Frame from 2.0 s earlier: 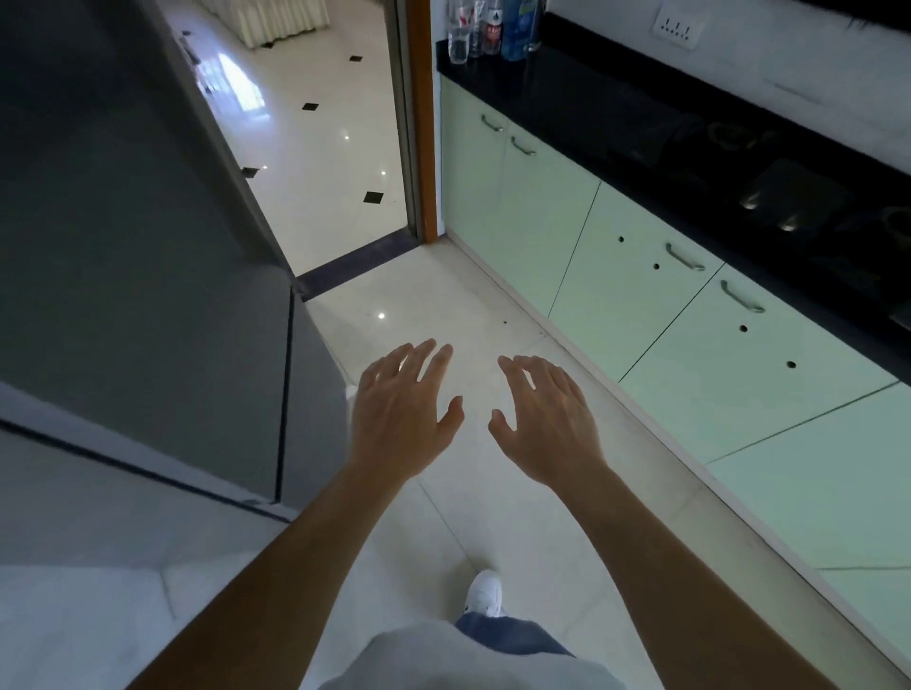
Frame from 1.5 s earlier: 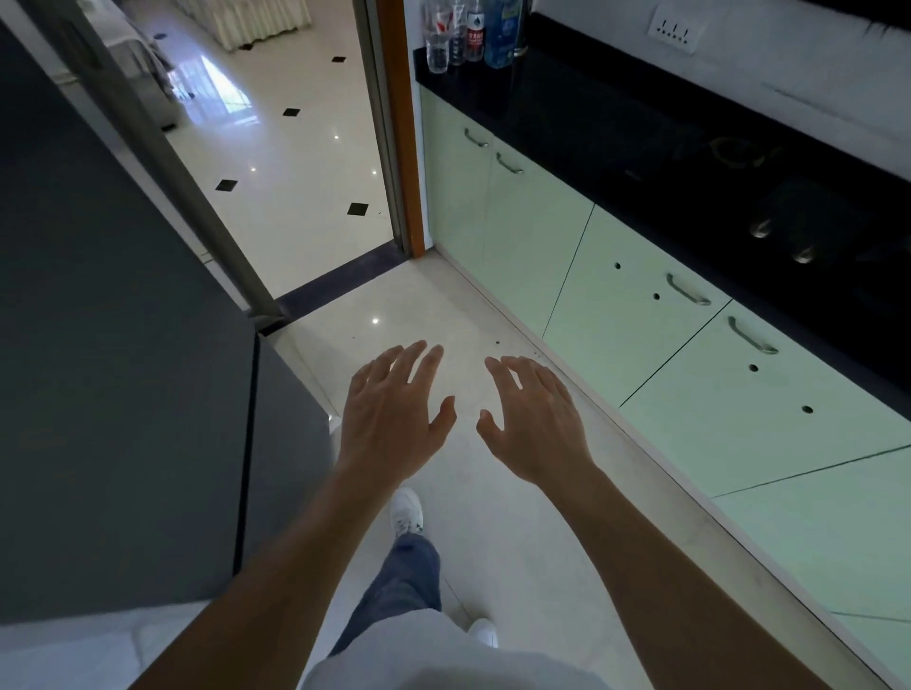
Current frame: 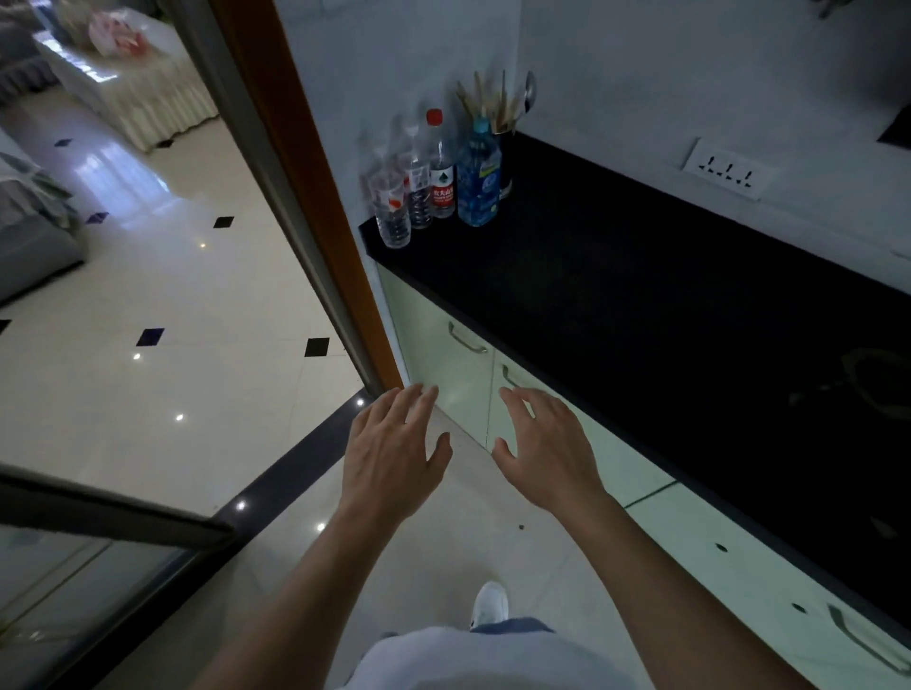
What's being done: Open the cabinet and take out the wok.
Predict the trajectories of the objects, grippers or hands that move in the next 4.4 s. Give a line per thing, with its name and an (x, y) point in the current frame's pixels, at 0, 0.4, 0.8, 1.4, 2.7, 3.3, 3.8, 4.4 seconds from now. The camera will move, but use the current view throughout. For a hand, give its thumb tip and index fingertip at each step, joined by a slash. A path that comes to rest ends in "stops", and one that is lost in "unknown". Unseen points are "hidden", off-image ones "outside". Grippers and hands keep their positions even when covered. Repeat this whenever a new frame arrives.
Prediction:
pale green cabinet door: (441, 356) (441, 356) (441, 356) (441, 356) (379, 367) (379, 354) (358, 353) (358, 353)
pale green cabinet door: (608, 455) (608, 455) (608, 455) (608, 455) (562, 526) (586, 549) (623, 568) (623, 568)
left hand: (450, 438)/(432, 389) (474, 378)/(465, 339) (467, 348)/(470, 329) (462, 363)/(477, 335) (325, 389)/(329, 372) (342, 426)/(364, 388) (377, 427)/(396, 393) (515, 423)/(548, 401)
right hand: (500, 440)/(509, 392) (518, 395)/(531, 356) (502, 396)/(528, 370) (483, 389)/(510, 368) (469, 547)/(494, 562) (472, 567)/(515, 542) (509, 560)/(553, 543) (547, 437)/(577, 426)

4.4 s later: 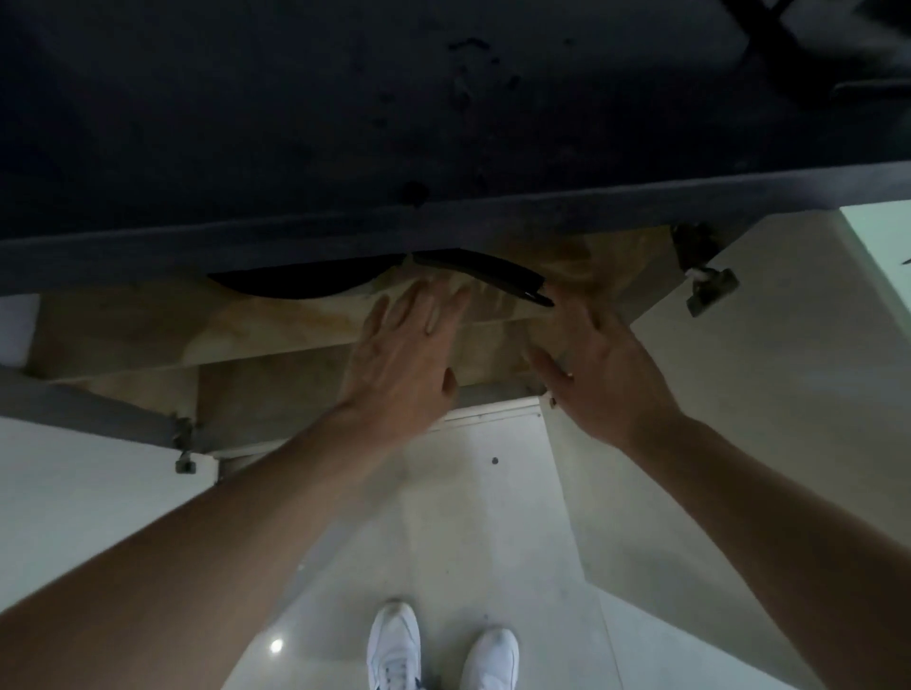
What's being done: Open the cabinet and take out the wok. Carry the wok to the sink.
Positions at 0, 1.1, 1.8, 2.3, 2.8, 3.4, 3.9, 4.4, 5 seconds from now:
black wok with long handle: (306, 276) (359, 283) (364, 292) (380, 365) outside hidden hidden hidden hidden
left hand: (445, 380)/(462, 292) (442, 356)/(452, 363) (442, 378)/(450, 378) (466, 559)/(475, 559) outside unknown
right hand: (529, 349)/(552, 287) (466, 481)/(486, 452) (417, 411)/(428, 451) (427, 617)/outside outside unknown

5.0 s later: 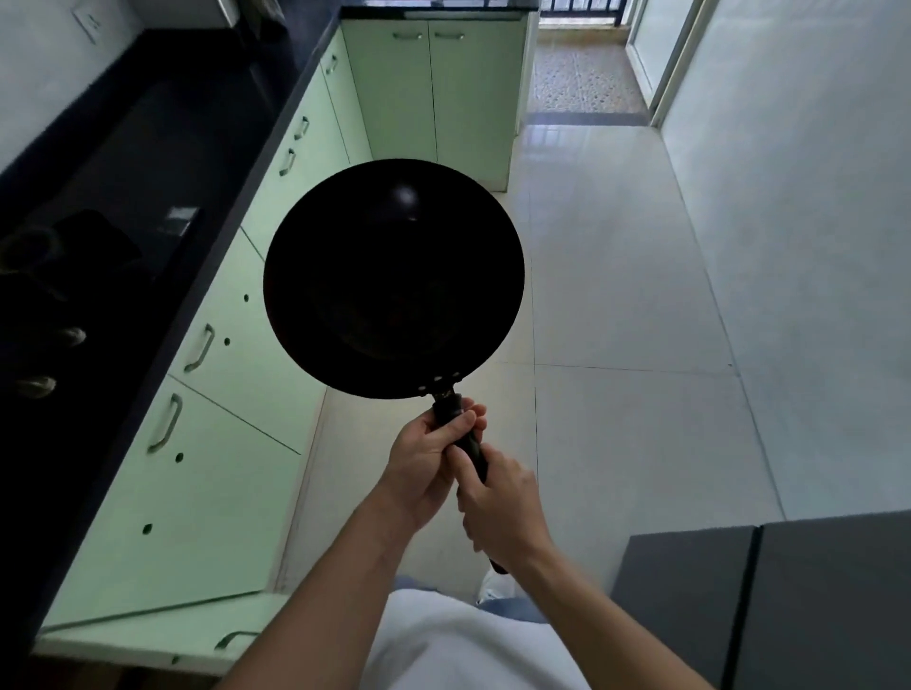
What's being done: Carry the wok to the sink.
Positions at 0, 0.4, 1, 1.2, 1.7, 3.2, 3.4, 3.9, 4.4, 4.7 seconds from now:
black wok with long handle: (394, 279) (416, 198) (386, 63) (392, 41) outside outside outside outside outside outside
left hand: (472, 418)/(477, 408) (481, 321)/(488, 313) (432, 156)/(436, 153) (434, 129)/(439, 129) (466, 55)/(469, 52) outside outside outside outside outside
right hand: (452, 449)/(456, 484) (466, 336)/(467, 354) (417, 165)/(419, 188) (421, 135)/(422, 150) (456, 58)/(459, 73) outside outside outside outside outside

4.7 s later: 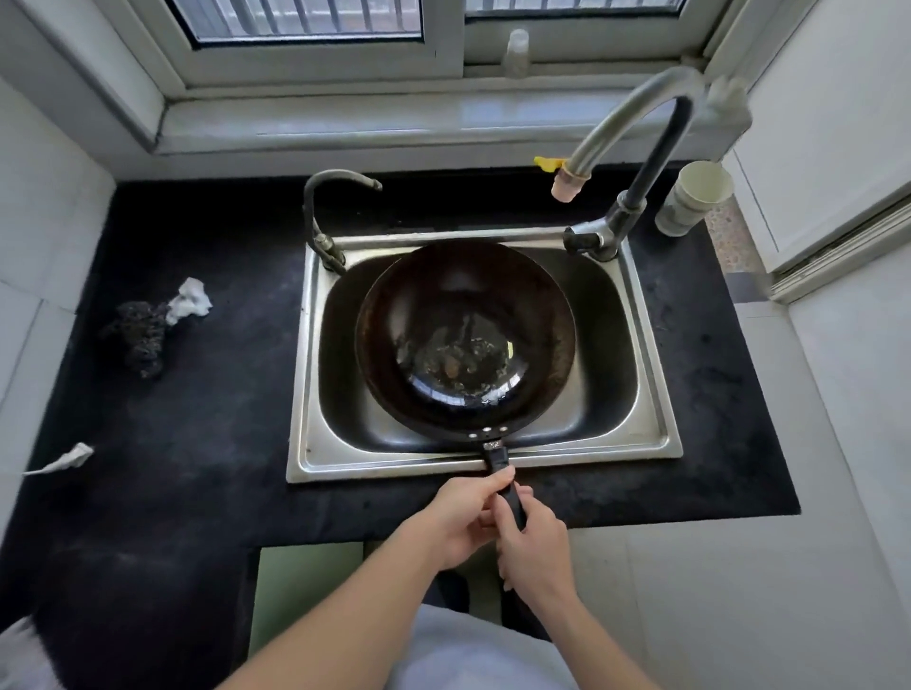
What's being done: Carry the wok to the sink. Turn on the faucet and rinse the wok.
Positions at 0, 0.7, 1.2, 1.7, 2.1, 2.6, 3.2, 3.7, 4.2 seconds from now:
black wok with long handle: (465, 340) (454, 331) (465, 332) (475, 332) (475, 332) (472, 333) (456, 335) (453, 347) (446, 300)
left hand: (517, 473)/(531, 492) (500, 472)/(510, 485) (499, 468)/(511, 481) (501, 462)/(512, 477) (503, 463)/(514, 474) (503, 466)/(514, 477) (504, 471)/(511, 483) (510, 483)/(513, 488) (523, 458)/(537, 455)
right hand: (497, 500)/(492, 510) (482, 494)/(482, 523) (595, 279)/(609, 241) (581, 285)/(589, 234) (574, 284)/(587, 233) (576, 300)/(593, 249) (487, 514)/(512, 530) (482, 513)/(479, 535) (505, 495)/(510, 531)

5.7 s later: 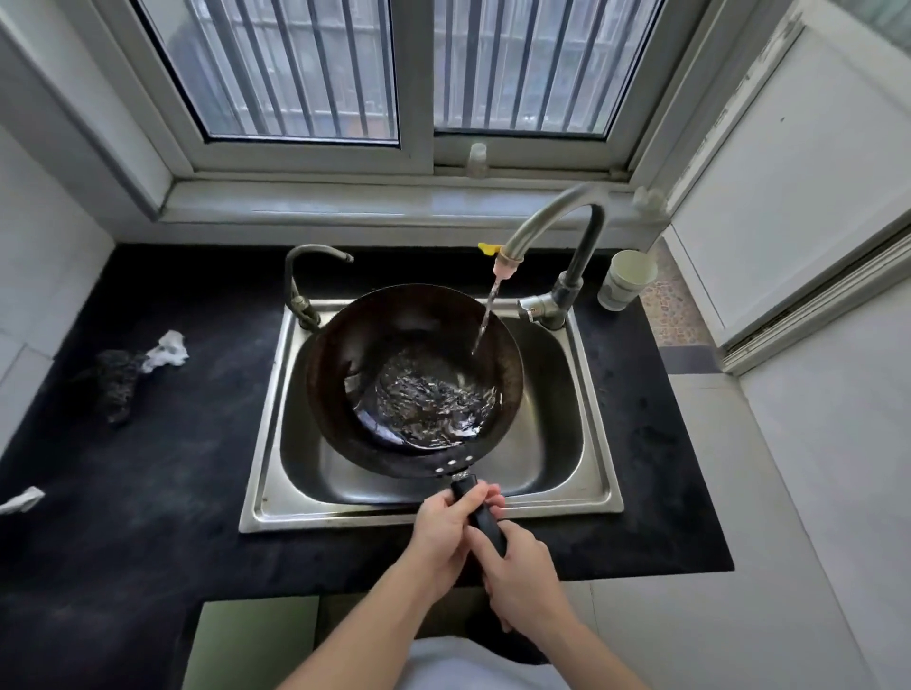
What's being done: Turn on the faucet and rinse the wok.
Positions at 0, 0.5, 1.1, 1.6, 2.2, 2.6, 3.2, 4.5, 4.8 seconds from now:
black wok with long handle: (414, 380) (394, 405) (393, 369) (424, 388) (400, 391) (429, 382) (418, 402) (415, 378) (406, 379)
left hand: (484, 490)/(496, 497) (467, 517)/(477, 519) (472, 469)/(482, 473) (495, 495)/(501, 499) (485, 492)/(495, 498) (506, 487)/(512, 491) (498, 508)/(507, 512) (495, 489)/(501, 488) (480, 504)/(482, 489)
right hand: (469, 529)/(479, 558) (450, 559)/(458, 579) (460, 510)/(473, 531) (478, 534)/(491, 554) (472, 532)/(483, 543) (492, 527)/(498, 537) (485, 550)/(492, 561) (477, 552)/(493, 556) (465, 558)/(473, 559)

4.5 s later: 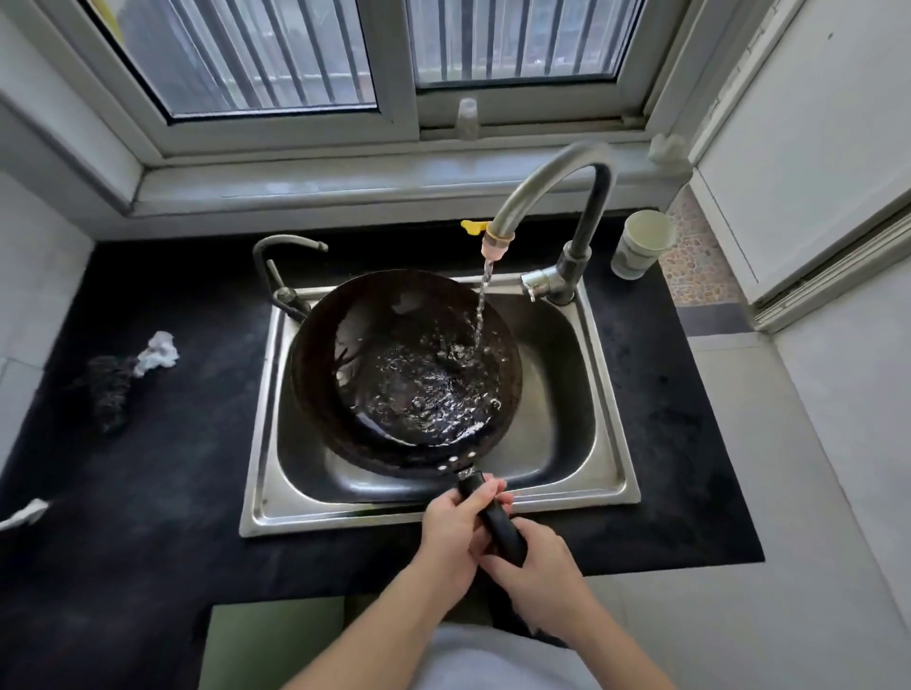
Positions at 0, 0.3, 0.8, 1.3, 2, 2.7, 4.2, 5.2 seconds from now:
black wok with long handle: (406, 373) (396, 375) (372, 386) (357, 398) (341, 395) (337, 408) (421, 397) (466, 345)
left hand: (497, 489)/(503, 487) (480, 506)/(483, 488) (461, 518)/(462, 502) (448, 533)/(445, 522) (439, 530)/(432, 519) (440, 538)/(431, 530) (485, 524)/(483, 513) (534, 485)/(530, 474)
right hand: (478, 558)/(494, 563) (465, 565)/(474, 565) (453, 561)/(461, 561) (428, 577)/(433, 571) (416, 579)/(416, 570) (415, 593)/(423, 579) (470, 552)/(472, 535) (521, 511)/(516, 497)

